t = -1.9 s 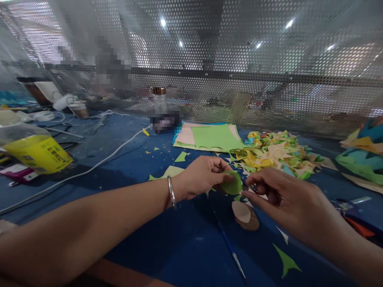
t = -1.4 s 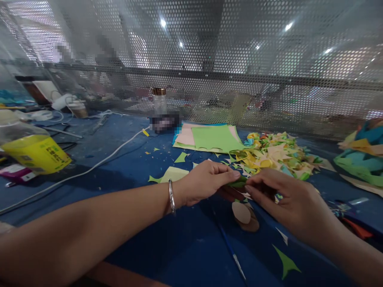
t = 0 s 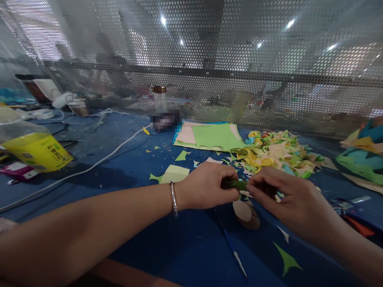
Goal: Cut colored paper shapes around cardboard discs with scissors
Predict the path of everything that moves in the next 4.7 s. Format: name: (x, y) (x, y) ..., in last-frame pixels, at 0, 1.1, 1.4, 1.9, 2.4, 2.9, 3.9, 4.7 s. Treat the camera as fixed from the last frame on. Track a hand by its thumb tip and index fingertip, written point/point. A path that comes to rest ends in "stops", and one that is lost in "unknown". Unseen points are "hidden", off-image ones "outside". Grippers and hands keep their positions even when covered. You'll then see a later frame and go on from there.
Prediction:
green paper circle: (238, 185) (244, 186) (238, 186) (233, 167) (235, 169) (240, 175) (242, 181) (245, 177)
left hand: (235, 194)/(228, 193) (245, 196)/(247, 180) (238, 195)/(238, 190) (244, 176)/(232, 172) (260, 171)/(237, 173) (254, 171)/(242, 176) (242, 180)/(245, 181) (259, 183)/(250, 187)
right hand: (249, 187)/(252, 197) (252, 192)/(258, 200) (254, 191)/(258, 198) (246, 187)/(238, 183) (245, 187)/(242, 186) (247, 190)/(243, 191) (250, 180)/(251, 186) (252, 179)/(254, 187)

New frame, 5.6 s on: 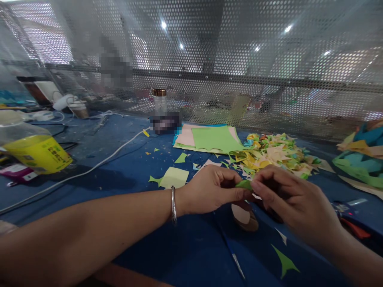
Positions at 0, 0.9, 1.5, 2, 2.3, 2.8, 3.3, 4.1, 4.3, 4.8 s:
green paper circle: (244, 185) (227, 162) (226, 160) (227, 161) (229, 161) (231, 161) (231, 163) (223, 157) (233, 166) (244, 182)
small dark scissors: hidden (244, 187) (251, 191) (251, 187) (254, 178) (255, 177) (254, 178) (252, 184) (250, 191) hidden
left hand: (268, 200)/(248, 201) (234, 164)/(230, 170) (229, 161)/(228, 168) (232, 161)/(229, 169) (233, 161)/(228, 168) (235, 162)/(230, 169) (235, 165)/(232, 174) (228, 160)/(220, 168) (241, 170)/(229, 177) (246, 185)/(237, 194)
right hand: (253, 182)/(255, 193) (253, 194)/(259, 200) (259, 196)/(266, 201) (254, 188)/(261, 195) (263, 181)/(267, 187) (265, 180)/(268, 184) (265, 182)/(269, 188) (259, 186)/(266, 193) (258, 191)/(265, 199) (248, 185)/(241, 186)

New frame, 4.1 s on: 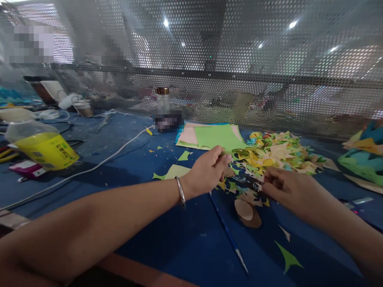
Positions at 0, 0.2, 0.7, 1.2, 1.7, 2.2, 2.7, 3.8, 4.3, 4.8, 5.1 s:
green paper circle: (227, 154) (236, 163) (248, 179) (245, 179) (250, 181) (247, 180) (253, 177) (245, 176) (247, 176) (244, 177) (248, 176)
left hand: (231, 157)/(224, 165) (244, 167)/(233, 174) (249, 182)/(240, 191) (252, 188)/(243, 192) (259, 193)/(249, 196) (255, 191)/(245, 192) (252, 182)/(245, 195) (246, 169)/(247, 176) (245, 170)/(247, 175) (240, 175)/(246, 178) (245, 177)/(245, 180)
right hand: (263, 183)/(270, 191) (262, 189)/(269, 197) (252, 182)/(245, 183) (253, 181)/(250, 189) (254, 182)/(254, 193) (255, 179)/(255, 188) (254, 178)/(255, 186) (251, 185)/(248, 186) (252, 184)/(249, 185) stops

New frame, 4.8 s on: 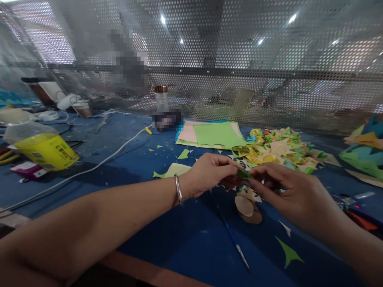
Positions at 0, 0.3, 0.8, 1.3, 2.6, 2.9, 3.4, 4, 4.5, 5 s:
green paper circle: (244, 174) (247, 172) (238, 171) (230, 183) hidden hidden hidden hidden hidden hidden
peach paper circle: (244, 206) (244, 206) (244, 206) (243, 209) (248, 174) (247, 175) (246, 174) (241, 178) (243, 178) (247, 181)
left hand: (240, 172)/(246, 175) (245, 173)/(245, 177) (235, 169)/(231, 176) (229, 170)/(231, 172) (264, 183)/(249, 180) (261, 183)/(246, 180) (252, 178)/(244, 180) (242, 188)/(235, 186) (245, 184)/(238, 181) (247, 188)/(244, 187)
right hand: (251, 180)/(249, 181) (254, 179)/(252, 180) (239, 199)/(245, 204) (241, 196)/(243, 204) (252, 177)/(252, 182) (252, 176)/(254, 182) (251, 176)/(251, 178) (248, 179)/(253, 189) (248, 179)/(255, 189) (253, 184)/(261, 197)

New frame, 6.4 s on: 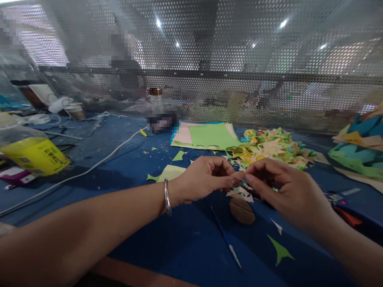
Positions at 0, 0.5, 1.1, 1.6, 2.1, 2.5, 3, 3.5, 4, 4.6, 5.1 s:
left hand: (245, 183)/(234, 181) (245, 189)/(240, 190) (240, 176)/(236, 176) (243, 178)/(244, 189) (239, 182)/(240, 190) (241, 179)/(241, 184) (242, 182)/(243, 191) (243, 193)/(240, 192) (235, 187)/(234, 190) (238, 189)/(239, 190) (249, 182)/(244, 187)
right hand: (246, 176)/(245, 179) (242, 180)/(240, 181) (243, 182)/(239, 185) (246, 179)/(246, 183) (242, 180)/(243, 185) (242, 181)/(241, 184) (241, 183)/(242, 188) (240, 180)/(242, 185) (239, 179)/(239, 181) (242, 180)/(241, 183) (247, 175)/(246, 181)

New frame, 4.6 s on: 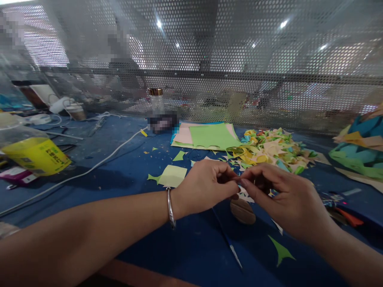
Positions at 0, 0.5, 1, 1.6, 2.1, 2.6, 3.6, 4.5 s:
green paper circle: hidden hidden hidden hidden (224, 181) (232, 182) (233, 180) (236, 182)
peach paper circle: (238, 179) (241, 174) (244, 176) (247, 174) (244, 173) (239, 177) stops
left hand: (239, 190)/(239, 190) (250, 182)/(245, 187) (248, 181)/(243, 188) (247, 174)/(242, 184) (220, 178)/(225, 176) (231, 179)/(240, 180) (230, 179)/(229, 173) (240, 178)/(236, 176)
right hand: (243, 180)/(242, 183) (248, 176)/(246, 182) (245, 177)/(246, 185) (246, 177)/(252, 188) (244, 174)/(251, 185) (245, 182)/(249, 190) (242, 183)/(240, 187) (242, 183)/(243, 189)

